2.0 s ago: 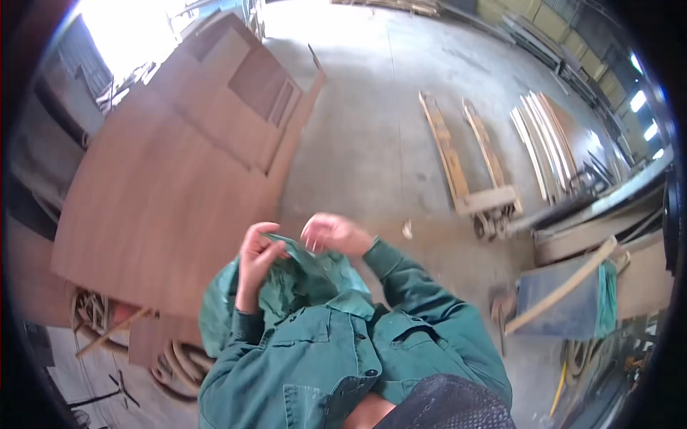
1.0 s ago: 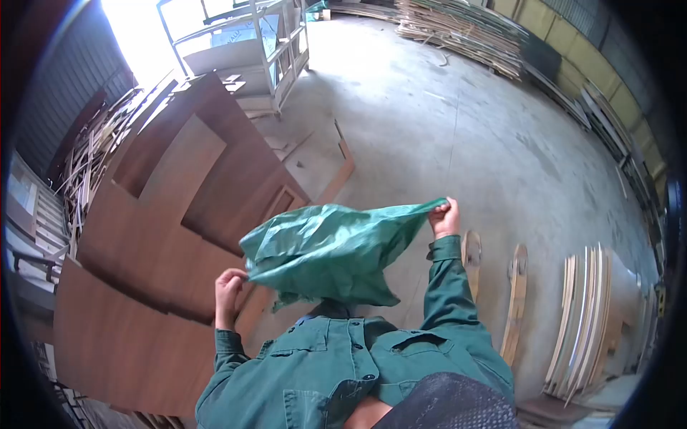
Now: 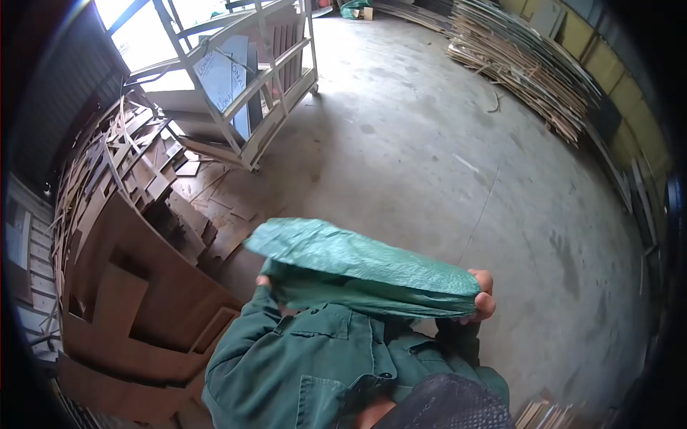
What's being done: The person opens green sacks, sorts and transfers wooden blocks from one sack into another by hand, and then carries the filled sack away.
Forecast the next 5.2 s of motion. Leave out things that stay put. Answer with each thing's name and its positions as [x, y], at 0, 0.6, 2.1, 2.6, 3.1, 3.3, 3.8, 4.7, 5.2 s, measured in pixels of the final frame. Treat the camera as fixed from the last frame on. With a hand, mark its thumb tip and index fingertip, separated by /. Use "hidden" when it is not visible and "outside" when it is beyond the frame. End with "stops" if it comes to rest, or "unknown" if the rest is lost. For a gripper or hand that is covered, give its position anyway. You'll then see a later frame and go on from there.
green woven sack: [360, 270] [410, 135] [418, 13] [404, 5] outside outside outside outside outside
left hand: [264, 271]/[265, 272] [381, 128]/[387, 133] [424, 1]/[427, 3] outside outside [367, 3]/[367, 4] [377, 0]/[376, 1] outside outside
right hand: [486, 301]/[472, 313] [483, 187]/[482, 195] [425, 22]/[425, 24] [420, 17]/[420, 20] outside outside outside outside [376, 2]/[377, 3]

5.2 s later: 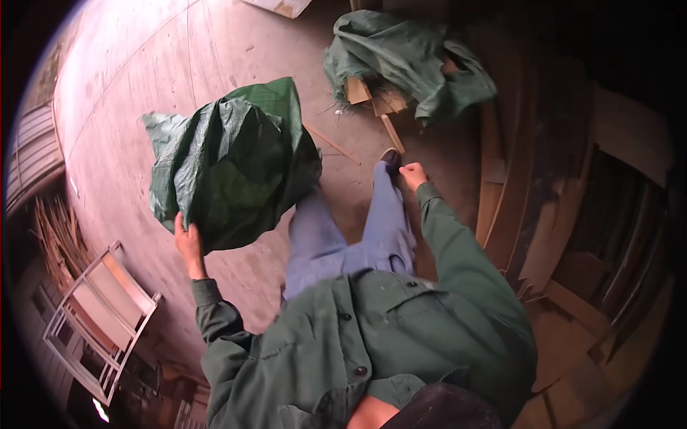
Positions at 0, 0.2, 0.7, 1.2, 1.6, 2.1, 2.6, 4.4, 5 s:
green woven sack: [234, 163] [232, 173] [253, 170] [268, 131] [269, 144] [271, 174] [257, 150] [267, 154] [267, 154]
torn frayed green sack: [406, 59] [406, 59] [406, 59] [406, 59] [406, 59] [406, 59] [406, 59] hidden [382, 23]
wooden block: [392, 132] [392, 132] [348, 149] [275, 170] [293, 181] [321, 143] hidden hidden hidden
wooden block: [357, 90] [357, 90] [357, 90] [357, 90] [357, 90] [357, 90] [357, 90] [357, 90] [334, 97]
left hand: [190, 228]/[181, 215] [203, 222]/[203, 214] [207, 190]/[209, 188] [214, 208]/[180, 199] [250, 209]/[237, 210] [179, 216]/[182, 206] [216, 163]/[222, 163] unknown
right hand: [392, 173]/[399, 172] [376, 157]/[396, 147] [364, 170]/[363, 158] [272, 174]/[267, 161] [266, 165]/[272, 152] [297, 120]/[297, 107] [307, 144]/[310, 122] unknown

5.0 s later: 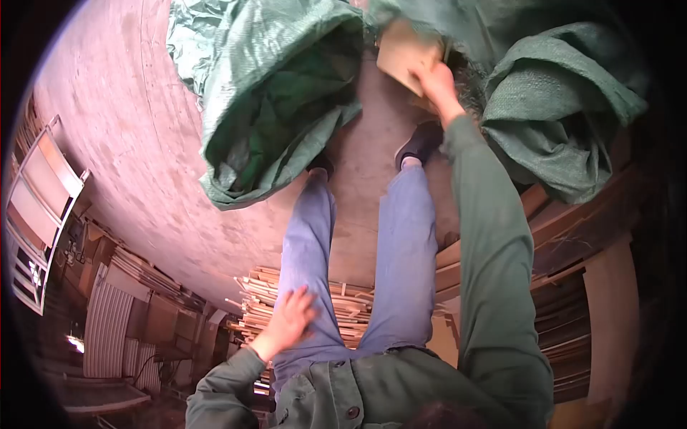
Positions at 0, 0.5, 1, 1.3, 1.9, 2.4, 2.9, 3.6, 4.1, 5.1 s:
green woven sack: [268, 91] [268, 91] [250, 79] [241, 113] [258, 120] [267, 117] [261, 107] [266, 98] [268, 96] [266, 109]
torn frayed green sack: [537, 86] [537, 86] [537, 86] [537, 86] [537, 86] [537, 86] [501, 83] [429, 131] [508, 61] [391, 150]
wooden block: [406, 56] [396, 142] [260, 105] [222, 69] [247, 115] [247, 115] hidden hidden hidden hidden
wooden block: hidden [405, 91] [405, 91] [405, 91] [395, 105] [293, 114] [259, 130] [259, 130] [259, 130] hidden
wooden block: hidden hidden hidden hidden hidden [440, 111] [440, 111] [299, 109] [261, 101] [261, 101]
wooden plank: hidden hidden hidden hidden hidden hidden hidden hidden [442, 107] [388, 94]
left hand: [314, 324]/[319, 302] [356, 359]/[350, 350] [222, 152]/[220, 142] [187, 164]/[180, 142] [203, 173]/[198, 155] [221, 174]/[217, 155] [210, 157]/[183, 158] [190, 119]/[177, 101] [184, 118]/[175, 100] [194, 137]/[180, 116]
right hand: [411, 70]/[415, 68] [426, 196]/[431, 182] [315, 73]/[313, 63] [245, 26]/[254, 16] [402, 82]/[402, 74] [381, 88]/[387, 84] [452, 64]/[464, 44] [343, 128]/[323, 113] [535, 21]/[548, 9] [434, 138]/[412, 124]

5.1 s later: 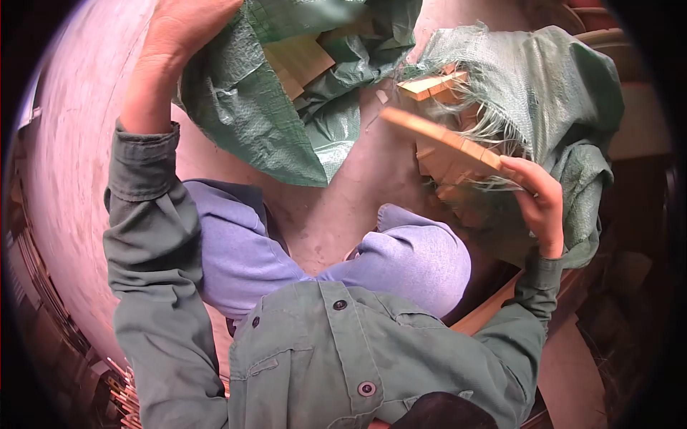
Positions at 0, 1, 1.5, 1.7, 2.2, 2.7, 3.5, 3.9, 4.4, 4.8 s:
green woven sack: [284, 86] [279, 84] [293, 108] [282, 122] [286, 89] [269, 99] [237, 98] [232, 84] [242, 67] [251, 73]
torn frayed green sack: [531, 113] [531, 113] [531, 113] [531, 113] [531, 113] [520, 123] [529, 112] stops
wooden plank: [440, 137] [349, 128] stops
long wooden plank: hidden hidden hidden hidden hidden hidden [433, 125] [413, 40] [324, 100] [324, 100]
wooden block: [433, 86] [433, 86] [433, 86] [433, 86] [433, 86] [433, 86] [433, 86] [433, 86] [433, 86] [416, 93]
right hand: [518, 183]/[509, 157] [472, 198]/[478, 156] [456, 187]/[454, 171] [473, 184]/[471, 173] [459, 180]/[460, 169] [506, 95]/[509, 106] [445, 121]/[443, 105] [541, 22]/[532, 15] [408, 97]/[410, 101] [414, 94]/[413, 102]

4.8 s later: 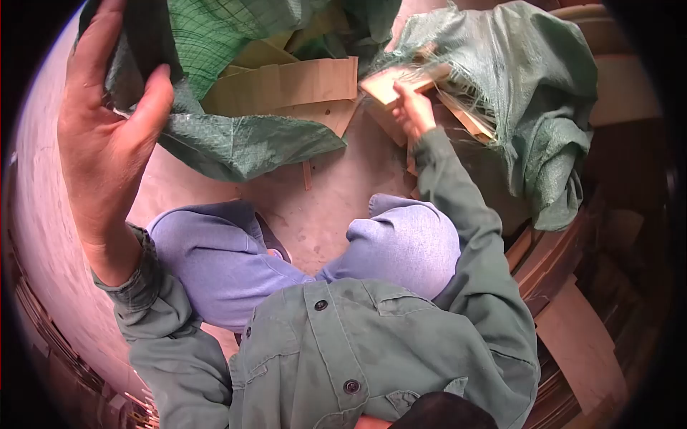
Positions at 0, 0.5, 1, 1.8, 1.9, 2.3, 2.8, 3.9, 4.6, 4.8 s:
green woven sack: [252, 86] [264, 92] [255, 108] [256, 121] [264, 112] [252, 98] [253, 101] [261, 97] [261, 90] [306, 55]
wooden block: [399, 83] [249, 89] hidden hidden hidden hidden hidden hidden hidden hidden
wooden plank: [465, 115] [485, 130] [218, 113] hidden hidden hidden hidden hidden hidden hidden
wide wooden board: hidden hidden hidden [321, 56] [253, 49] [215, 62] stops
small wooden block: [386, 121] [386, 121] [386, 121] [386, 121] [386, 121] [394, 120] [273, 25] stops
wide wooden board: hidden hidden hidden hidden hidden hidden hidden [505, 154] [463, 129] [471, 135]
wide wooden board: hidden hidden hidden hidden hidden hidden hidden [489, 176] [458, 153] [460, 173]
left hand: [147, 69]/outside [149, 78]/[131, 8] [153, 120]/[108, 4] [174, 86]/outside [164, 83]/outside [140, 60]/[118, 6] [144, 63]/[129, 6] [158, 67]/[139, 15] [185, 30]/outside unknown
right hand: [396, 83]/[395, 90] [445, 108]/[447, 106] [376, 69]/[384, 45] [357, 29]/[343, 10] outside [391, 142]/[411, 121] [428, 161]/[433, 156] [517, 162]/[513, 152] [495, 135]/[493, 118] [516, 150]/[507, 130]

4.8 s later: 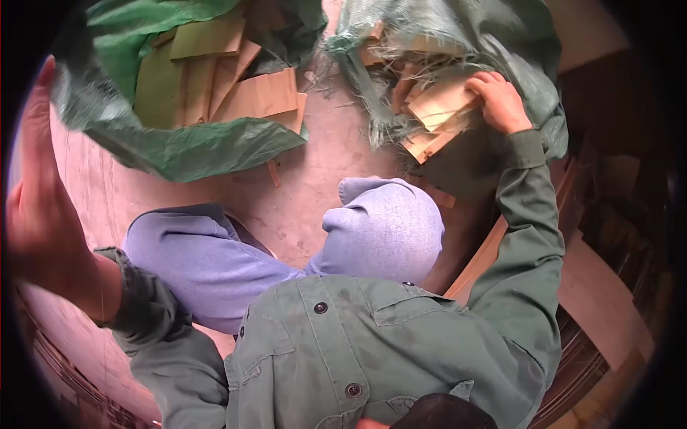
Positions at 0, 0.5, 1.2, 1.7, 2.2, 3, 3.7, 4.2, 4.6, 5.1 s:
green woven sack: [193, 91] [193, 91] [193, 91] [193, 91] [193, 91] [149, 95] [154, 74] hidden [70, 101] outside
torn frayed green sack: [467, 70] [467, 70] [483, 77] [468, 81] stops
wide wooden board: [442, 102] [435, 78] [340, 45] [175, 43] [175, 43] [175, 43] hidden hidden hidden hidden
wide wooden board: [432, 140] [434, 130] [436, 137] [438, 130] [435, 133] [323, 62] [186, 76] hidden hidden hidden
right hand: [486, 102]/[471, 82] [477, 102]/[475, 79] [471, 99]/[477, 91] [448, 141]/[461, 145] [450, 141]/[447, 133] [385, 57]/[370, 56] [265, 7]/[267, 13] unknown

